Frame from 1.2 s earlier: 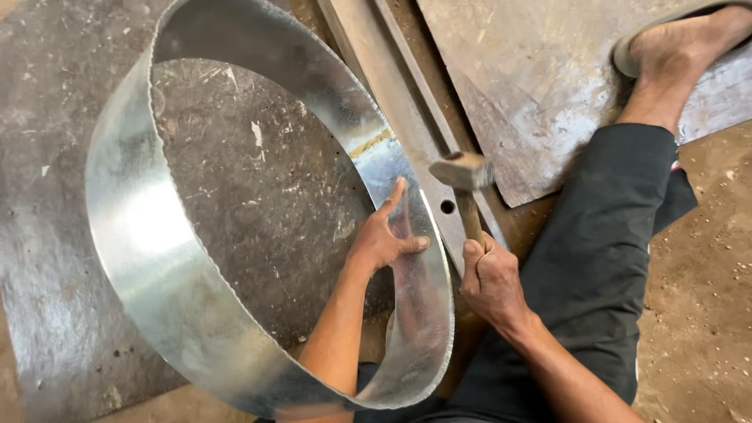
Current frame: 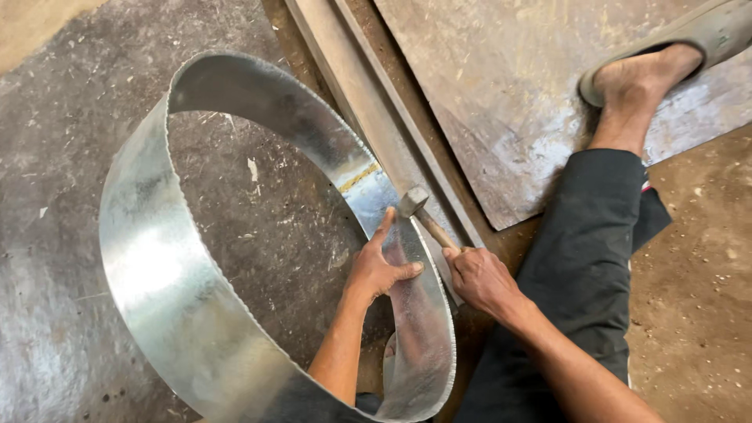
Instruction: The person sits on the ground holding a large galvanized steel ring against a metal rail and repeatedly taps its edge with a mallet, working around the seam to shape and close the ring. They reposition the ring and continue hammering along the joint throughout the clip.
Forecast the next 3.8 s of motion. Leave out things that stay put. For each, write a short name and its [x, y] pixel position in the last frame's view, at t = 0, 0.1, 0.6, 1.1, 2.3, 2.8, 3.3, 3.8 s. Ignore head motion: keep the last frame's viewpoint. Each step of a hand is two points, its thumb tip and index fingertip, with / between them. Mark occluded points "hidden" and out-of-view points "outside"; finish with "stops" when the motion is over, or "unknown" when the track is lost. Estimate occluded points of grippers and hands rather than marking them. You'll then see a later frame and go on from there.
large galvanized steel ring: [170, 280] [181, 288] [137, 303] [138, 321] [124, 320] [119, 307] [123, 311] [130, 297]
metal hammer with wooden handle: [424, 216] [426, 217] [428, 221] [450, 249] [468, 244] [442, 236] [461, 231] [435, 236]
left hand: [421, 272]/[387, 209] [417, 262]/[375, 203] [406, 240]/[355, 180] [423, 267]/[371, 202] [420, 267]/[373, 202] stops
right hand: [445, 254]/[461, 275] [445, 254]/[462, 275] [445, 260]/[462, 283] [472, 298]/[481, 320] [469, 289]/[474, 306] [460, 282]/[467, 296] [468, 277]/[467, 290] [456, 278]/[465, 298]

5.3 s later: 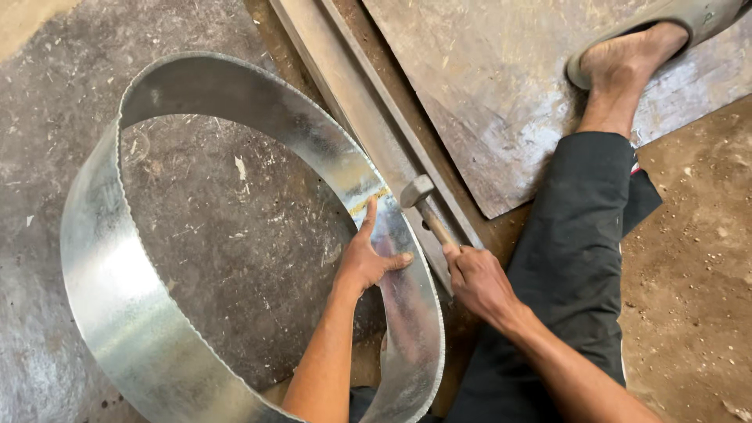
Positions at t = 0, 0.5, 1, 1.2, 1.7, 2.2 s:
large galvanized steel ring: [120, 294] [104, 308] [112, 299] [106, 310] [113, 295] [107, 300]
metal hammer with wooden handle: [425, 208] [450, 201] [422, 208] [443, 196] [421, 204] [434, 187]
right hand: [446, 253]/[454, 268] [455, 249]/[458, 265] [440, 249]/[451, 269] [450, 243]/[455, 263] [438, 245]/[450, 265] [447, 234]/[453, 253]

